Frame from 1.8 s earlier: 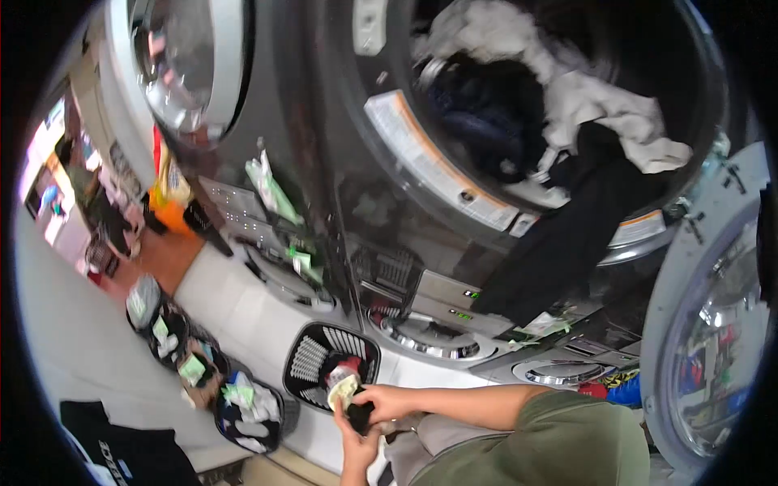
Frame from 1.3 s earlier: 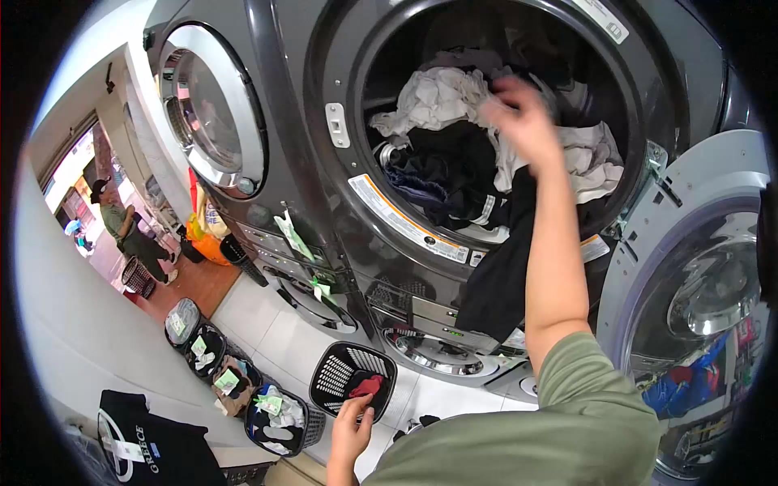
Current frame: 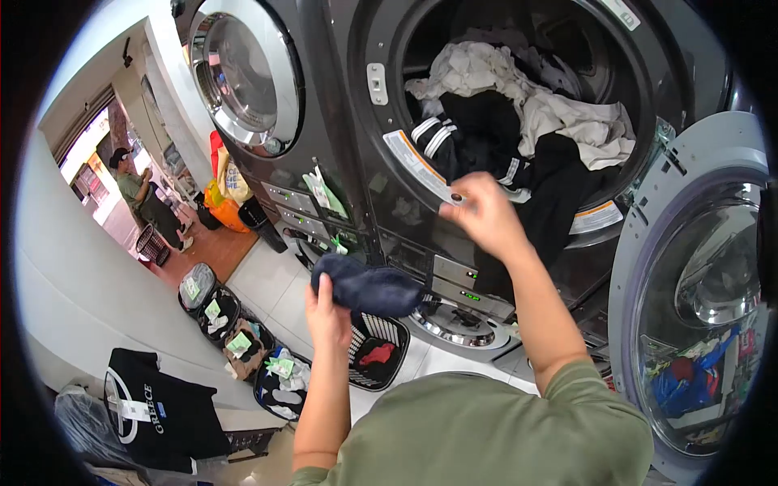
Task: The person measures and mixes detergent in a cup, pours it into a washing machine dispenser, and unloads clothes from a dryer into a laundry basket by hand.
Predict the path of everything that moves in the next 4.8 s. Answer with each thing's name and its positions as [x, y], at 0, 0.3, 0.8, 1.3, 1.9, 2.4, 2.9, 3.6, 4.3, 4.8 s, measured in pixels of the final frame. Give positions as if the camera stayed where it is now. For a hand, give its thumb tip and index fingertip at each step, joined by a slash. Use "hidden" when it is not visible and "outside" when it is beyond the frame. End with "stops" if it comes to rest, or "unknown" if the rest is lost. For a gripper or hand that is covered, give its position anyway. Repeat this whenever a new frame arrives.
small navy garment: [365, 287] [370, 332] hidden hidden hidden hidden hidden hidden hidden hidden
black shorts with white stripes: [470, 148] [468, 148] [439, 240] [399, 333] [403, 297] [363, 318] [328, 304] [332, 310] [373, 349] [332, 319]
left hand: [324, 275]/[326, 264] [359, 304]/[348, 297] [376, 286]/[375, 272] [374, 335]/[373, 313] [346, 281]/[346, 257] [281, 314]/[281, 301] [300, 284]/[294, 289] [197, 359]/[174, 337] [367, 372]/[358, 355] [325, 346]/[317, 343]
right hand: [444, 216]/[454, 186] [440, 179]/[434, 168] [454, 276]/[443, 259] [418, 329]/[405, 312] [444, 292]/[439, 279] [483, 247]/[490, 234] [383, 274]/[387, 266] [453, 276]/[471, 258] [410, 345]/[406, 310] [366, 313]/[359, 300]

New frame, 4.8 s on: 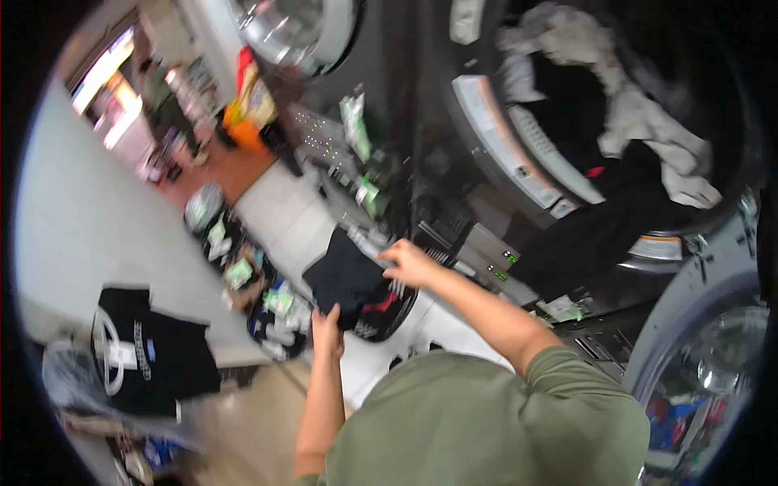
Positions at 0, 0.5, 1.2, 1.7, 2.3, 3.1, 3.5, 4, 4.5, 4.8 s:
black shorts with white stripes: [348, 275] [386, 326] [386, 326] [386, 326] hidden hidden hidden hidden hidden hidden
off-white garment: [562, 34] [551, 37] [432, 247] [382, 248] [337, 299] hidden [411, 336] [377, 298] [357, 311] [387, 314]
left hand: [335, 303]/[325, 296] [365, 305]/[366, 299] [228, 238]/[245, 218] [135, 253]/[120, 258] [162, 302]/[175, 294] [107, 416]/[96, 398] [303, 296]/[362, 238] [315, 383]/[359, 359] [324, 328]/[323, 327] [359, 347]/[350, 340]
right hand: [387, 274]/[381, 258] [580, 33]/[586, 24] [566, 230]/[570, 216] [558, 143]/[551, 143] [539, 72]/[522, 73] [707, 223]/[719, 200] [404, 147]/[404, 122] [470, 319]/[440, 314] [387, 289]/[388, 283] [412, 257]/[414, 239]

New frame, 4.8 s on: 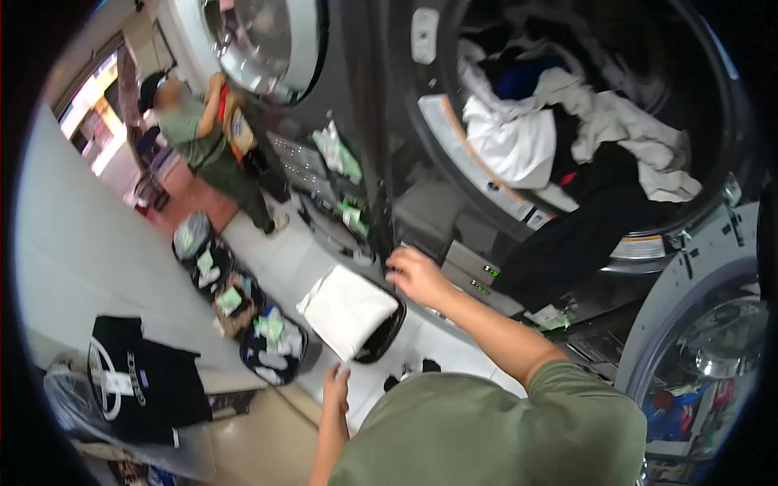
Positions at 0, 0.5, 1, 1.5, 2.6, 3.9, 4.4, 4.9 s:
white T-shirt: [511, 140] [491, 120] [422, 339] [345, 258] [310, 344] [349, 304] [368, 325] [368, 325]
left hand: [348, 371]/[339, 364] [348, 322]/[337, 297] [385, 372]/[340, 280] [231, 267]/[221, 248] [126, 360]/[98, 311] [334, 341]/[316, 330] [393, 399]/[384, 390] [398, 407]/[387, 403]
right hand: [390, 281]/[391, 263] [458, 231]/[451, 222] [433, 336]/[428, 325] [457, 193]/[457, 178] [386, 266]/[434, 249] [353, 305]/[360, 284] [431, 355]/[435, 353] [440, 364]/[444, 362]

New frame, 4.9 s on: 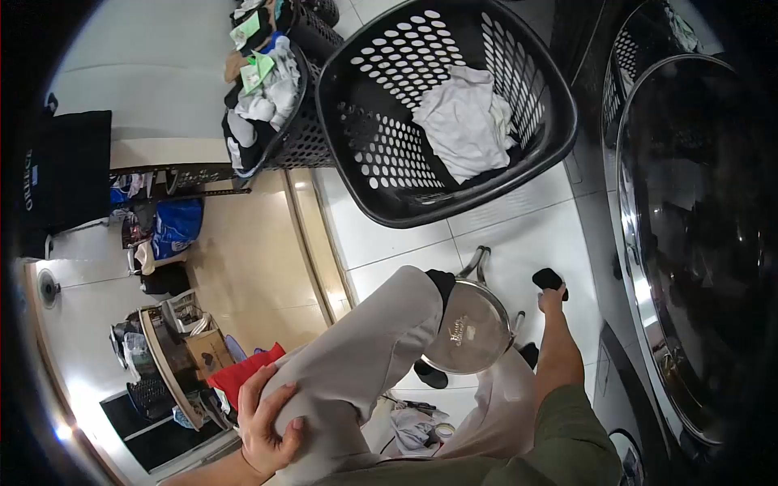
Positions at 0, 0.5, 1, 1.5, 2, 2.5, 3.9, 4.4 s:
left hand: [301, 422]/[290, 389] [326, 400]/[335, 373] [89, 336]/[107, 308] unknown
right hand: [536, 290]/[543, 291] outside unknown

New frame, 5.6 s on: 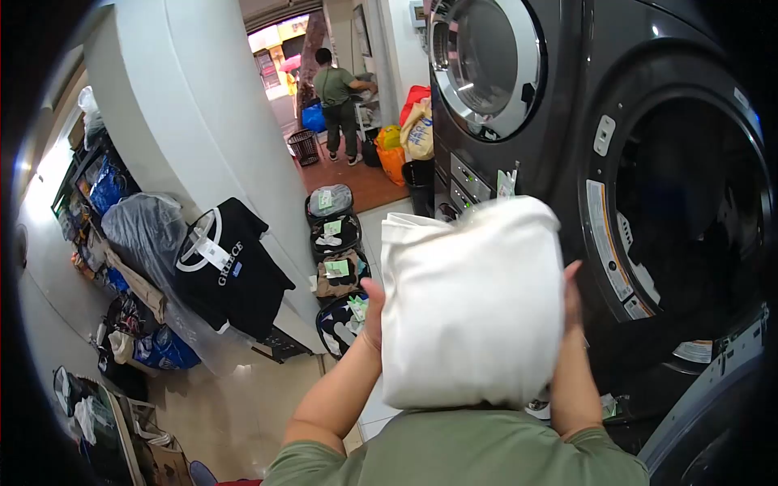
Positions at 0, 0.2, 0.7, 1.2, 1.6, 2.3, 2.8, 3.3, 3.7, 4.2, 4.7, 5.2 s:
large cream garment: [472, 304] [463, 360] [432, 344] [440, 354] stops
plain black shorts: [664, 243] [664, 243] [664, 243] [664, 243] [690, 227] [516, 315] [463, 327] [460, 303] [440, 344] [420, 345] [438, 407] [442, 431]
left hand: [374, 285]/[440, 281] [421, 387]/[433, 380] [407, 339]/[406, 340] [442, 363]/[439, 357] [489, 346]/[487, 323] [504, 266]/[520, 274] [520, 337]/[515, 301] [471, 346]/[481, 333] [395, 302]/[398, 289] [357, 339]/[363, 323] [383, 409]/[384, 404] [385, 415]/[381, 419]
right hand: [582, 299]/[547, 273] [541, 373]/[499, 358] [478, 323]/[489, 312] [660, 231]/[673, 201] [704, 259]/[710, 230] [605, 308]/[602, 313] [473, 333]/[467, 322] [469, 318]/[468, 292] [492, 388]/[490, 374] [494, 308]/[487, 298] [497, 397]/[497, 396] [472, 405]/[478, 404]

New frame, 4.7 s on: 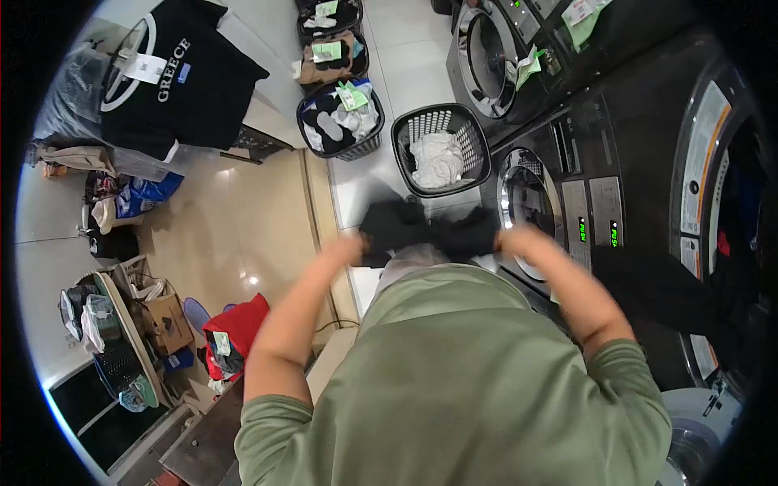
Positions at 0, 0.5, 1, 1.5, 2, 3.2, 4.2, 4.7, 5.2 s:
plain black shorts: [428, 231] [426, 258] [446, 154] [435, 156] stops
blue shirt: hidden hidden hidden hidden hidden hidden [617, 478] [727, 290] [714, 343]
left hand: [365, 239]/[367, 230] [367, 242]/[362, 244] [431, 233]/[437, 209] [402, 255]/[388, 243] [395, 275]/[379, 264] [404, 242]/[403, 238] [654, 336]/[678, 311] outside unknown
right hand: [504, 253]/[503, 249] [474, 254]/[479, 252] [446, 150]/[450, 138] [456, 185]/[455, 182] [415, 211]/[415, 204] unknown

